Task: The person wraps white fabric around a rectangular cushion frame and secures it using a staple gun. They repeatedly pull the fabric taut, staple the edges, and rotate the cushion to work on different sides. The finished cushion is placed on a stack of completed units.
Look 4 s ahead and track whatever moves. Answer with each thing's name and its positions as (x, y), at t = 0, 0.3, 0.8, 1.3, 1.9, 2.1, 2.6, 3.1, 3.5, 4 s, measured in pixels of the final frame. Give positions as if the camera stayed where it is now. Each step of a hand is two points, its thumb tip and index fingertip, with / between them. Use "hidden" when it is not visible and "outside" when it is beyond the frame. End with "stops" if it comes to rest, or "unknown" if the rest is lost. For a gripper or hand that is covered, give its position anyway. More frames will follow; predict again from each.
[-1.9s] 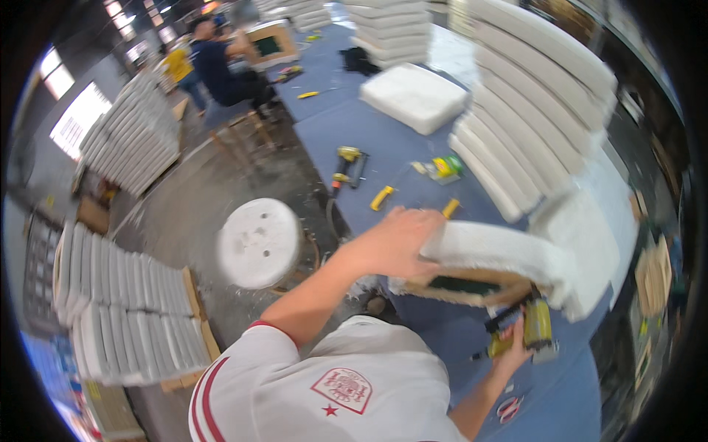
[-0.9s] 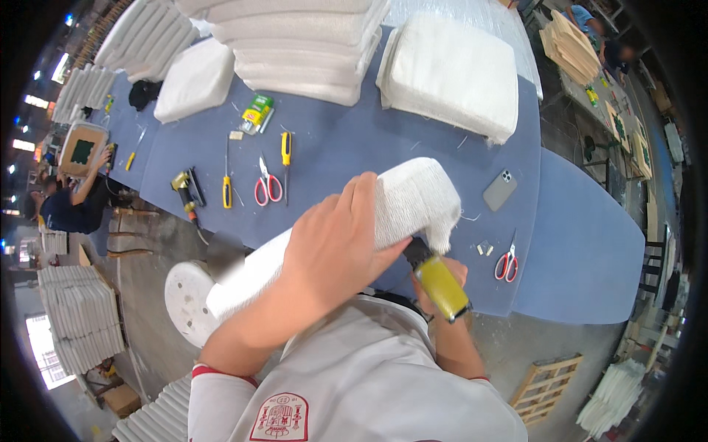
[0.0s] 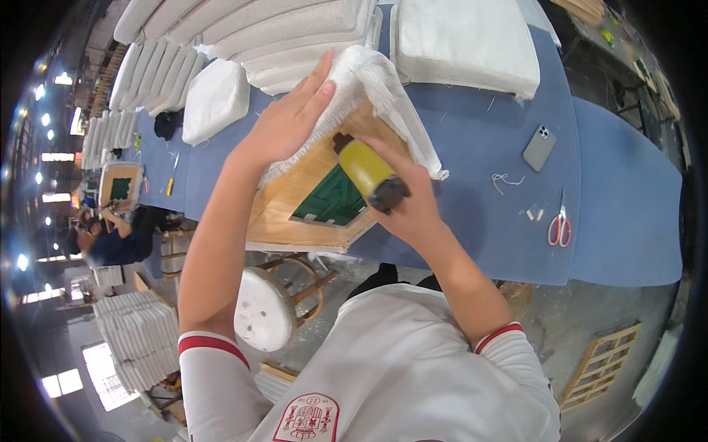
white fabric cushion with wooden frame and green webbing: (337, 166) (335, 169) (333, 172) (328, 170) (324, 170) (322, 166) (320, 161) (315, 168) (307, 167) (309, 170)
yellow and black pneumatic staple gun: (371, 173) (364, 155) (372, 143) (341, 164) (336, 145) (331, 152) (322, 163) (330, 156) (324, 168) (322, 167)
left hand: (329, 85)/(330, 55) (330, 106)/(336, 60) (324, 122)/(347, 66) (299, 93)/(304, 67) (300, 128)/(314, 80) (298, 136)/(317, 79) (282, 115)/(289, 86) (290, 145)/(299, 97) (284, 145)/(295, 96) (278, 155)/(283, 113)
right hand: (366, 196)/(360, 143) (353, 176)/(356, 129) (358, 159)/(363, 112) (334, 178)/(336, 137) (328, 160)/(332, 118) (322, 164)/(326, 124) (316, 176)/(316, 142) (315, 172)/(317, 132) (310, 182)/(309, 142) (309, 185)/(308, 146)

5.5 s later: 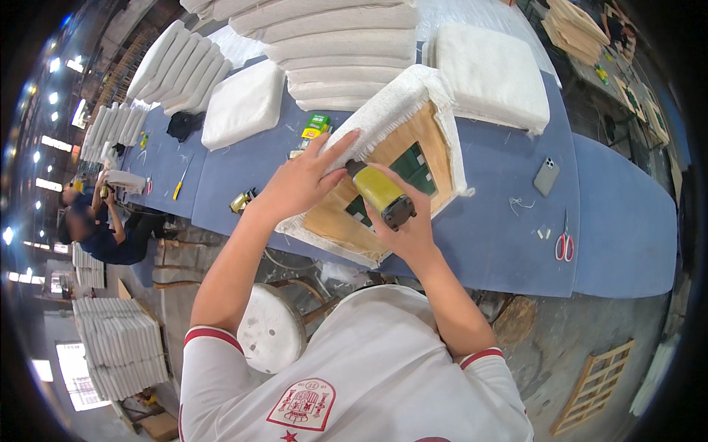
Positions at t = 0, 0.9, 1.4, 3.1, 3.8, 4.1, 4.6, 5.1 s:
white fabric cushion with wooden frame and green webbing: (378, 168) (373, 168) (379, 164) (372, 168) (447, 220) (442, 242) (442, 229) (442, 229)
yellow and black pneumatic staple gun: (381, 192) (380, 204) (362, 213) (356, 231) (497, 374) (527, 352) (611, 188) (609, 174)
left hand: (339, 175)/(355, 132) (332, 182)/(338, 140) (323, 198)/(346, 143) (296, 185)/(295, 163) (341, 266)/(346, 216) (495, 254)/(500, 236) (485, 198)/(427, 181) (325, 147)/(324, 148)
right hand: (369, 202)/(371, 168) (367, 221)/(367, 180) (352, 226)/(348, 191) (345, 241)/(342, 205) (491, 382)/(495, 383) (522, 346)/(522, 346) (656, 176)/(644, 136) (655, 146)/(636, 111)

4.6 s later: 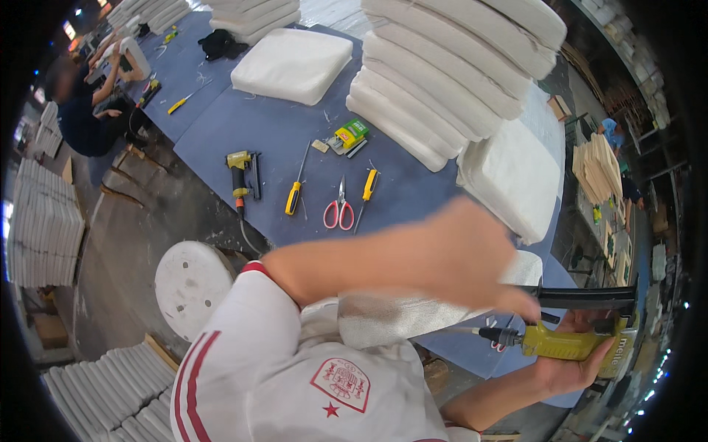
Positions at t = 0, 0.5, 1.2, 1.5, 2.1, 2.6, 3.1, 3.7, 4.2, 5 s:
white fabric cushion with wooden frame and green webbing: (426, 304) (426, 304) (426, 304) (426, 304) (426, 304) (426, 304) (426, 304) (440, 265) (449, 219) (464, 244)
yellow and black pneumatic staple gun: (581, 331) (587, 326) (580, 352) (573, 376) (553, 380) (551, 381) (555, 392) (482, 379) (470, 307) (454, 325)
strip of metal staples: hidden hidden (345, 158) (337, 161) (538, 247) (576, 398) hidden hidden hidden hidden
left hand: (511, 307)/(467, 265) (348, 153)/(346, 153) (340, 161)/(329, 161) (332, 169)/(323, 162) (504, 239)/(521, 217) (556, 398)/(581, 397) (521, 389)/(528, 371) (474, 299)/(526, 264) (505, 212)/(502, 172) (446, 289)/(459, 237)
right hand: (613, 340)/(618, 311) (623, 328)/(625, 302) (608, 358)/(612, 335) (599, 386)/(604, 363) (571, 389)/(588, 359) (555, 390)/(578, 360) (563, 401)/(573, 385) (472, 384)/(489, 374) (456, 310)/(482, 287) (439, 317)/(453, 300)

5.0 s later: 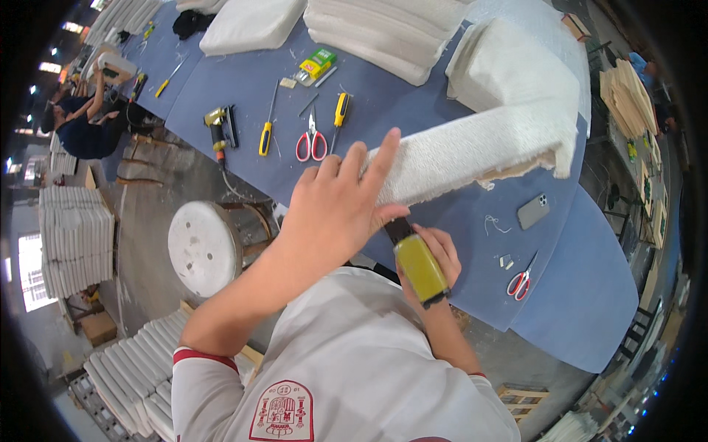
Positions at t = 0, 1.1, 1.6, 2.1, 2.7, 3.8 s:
white fabric cushion with wooden frame and green webbing: (442, 160) (428, 147) (425, 136) (422, 134) (420, 137) (422, 140)
yellow and black pneumatic staple gun: (418, 263) (388, 240) (390, 234) (372, 232) (389, 221) (373, 242)
left hand: (388, 211)/(386, 138) (372, 164)/(390, 115) (353, 173)/(404, 130) (333, 176)/(397, 120) (354, 161)/(378, 115) (330, 174)/(375, 126)
right hand: (400, 252)/(413, 228) (372, 239)/(390, 198) (372, 235)/(402, 191) (360, 234)/(384, 191) (374, 221)/(399, 180) (350, 245)/(383, 197)

